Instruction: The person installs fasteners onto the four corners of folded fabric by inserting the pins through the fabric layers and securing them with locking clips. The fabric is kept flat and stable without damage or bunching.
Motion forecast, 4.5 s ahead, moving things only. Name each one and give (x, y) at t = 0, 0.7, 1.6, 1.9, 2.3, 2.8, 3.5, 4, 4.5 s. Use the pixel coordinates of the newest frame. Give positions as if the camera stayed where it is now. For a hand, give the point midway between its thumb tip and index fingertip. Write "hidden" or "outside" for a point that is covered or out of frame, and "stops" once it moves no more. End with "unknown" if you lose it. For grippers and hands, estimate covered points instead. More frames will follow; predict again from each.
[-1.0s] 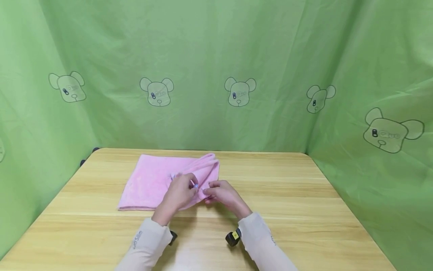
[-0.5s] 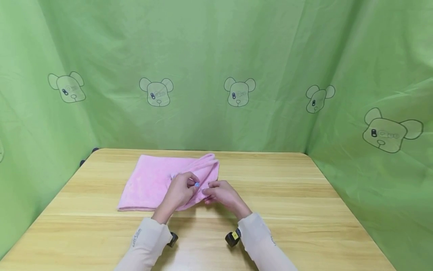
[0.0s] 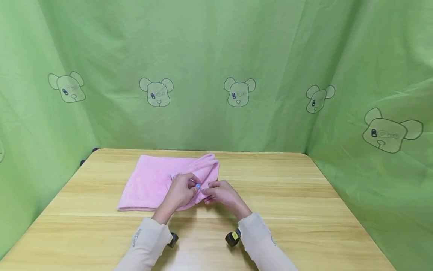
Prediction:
blue round pin fastener: (198, 186) (198, 186) (201, 187) (202, 186) (202, 186) (204, 189) (207, 194) (212, 205) (212, 205)
left hand: (210, 185) (210, 185) (213, 186) (214, 184) (214, 185) (215, 187) (217, 197) (219, 201) (199, 174)
right hand: (214, 192) (214, 192) (213, 192) (213, 188) (212, 186) (212, 187) (220, 186) (223, 182) (223, 182)

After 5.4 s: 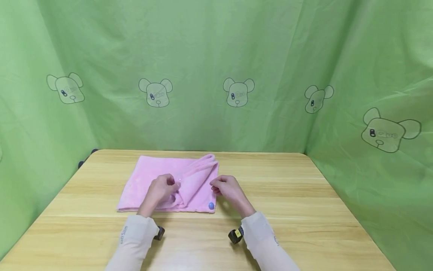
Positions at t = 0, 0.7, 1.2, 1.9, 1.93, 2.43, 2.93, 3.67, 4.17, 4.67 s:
right hand: (222, 182) (222, 182) (223, 181) (223, 195) (224, 197) (222, 194) (225, 184) (227, 188) (228, 179) (227, 184)

